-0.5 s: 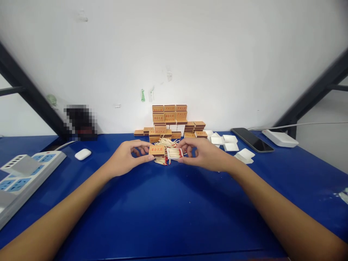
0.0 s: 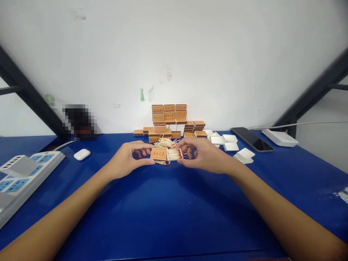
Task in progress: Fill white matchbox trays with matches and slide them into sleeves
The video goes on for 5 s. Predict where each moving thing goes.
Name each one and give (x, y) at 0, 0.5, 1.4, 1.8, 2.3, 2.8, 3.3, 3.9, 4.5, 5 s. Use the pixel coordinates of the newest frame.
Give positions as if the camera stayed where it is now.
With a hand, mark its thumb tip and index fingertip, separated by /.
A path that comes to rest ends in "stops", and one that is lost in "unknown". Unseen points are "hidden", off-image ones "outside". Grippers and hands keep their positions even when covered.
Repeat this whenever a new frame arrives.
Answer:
orange matchbox sleeve: (159, 154) (159, 154) (160, 147) (158, 144) (140, 135) (135, 137) (139, 137) (139, 137) (139, 137) (146, 139)
white tray filled with matches: (175, 154) (175, 156) (168, 146) hidden hidden hidden hidden hidden hidden hidden
left hand: (156, 161)/(157, 149) (155, 162)/(158, 149) (158, 156)/(157, 144) (156, 153)/(155, 141) (140, 140)/(138, 131) (134, 140)/(133, 138) (138, 140)/(137, 139) (137, 141)/(136, 139) (139, 141)/(135, 137) (146, 142)/(144, 137)
right hand: (180, 162)/(178, 152) (181, 164)/(176, 154) (166, 155)/(168, 133) (163, 161)/(163, 140) (167, 158)/(167, 142) (173, 153)/(170, 153) (175, 153)/(171, 154) (178, 150)/(174, 153) stops

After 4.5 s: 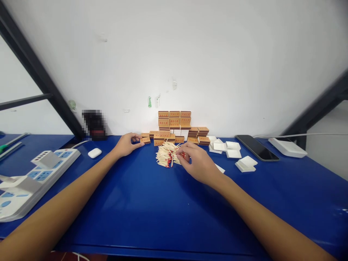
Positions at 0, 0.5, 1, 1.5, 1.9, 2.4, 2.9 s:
orange matchbox sleeve: (145, 140) (151, 142) stops
empty white matchbox tray: (220, 169) (220, 169) (220, 169) (220, 169) (220, 169) (179, 169) (167, 183)
left hand: (145, 143)/(142, 139) (151, 145)/(149, 140) (154, 142)/(151, 139) (145, 147)/(144, 144) (154, 160)/(156, 157) (163, 175)/(165, 156) (167, 179)/(170, 165)
right hand: (179, 155)/(177, 158) (179, 155)/(178, 158) (180, 155)/(178, 159) (194, 145)/(194, 148) (205, 163)/(215, 161) (178, 168)/(173, 162) (174, 169)/(169, 167)

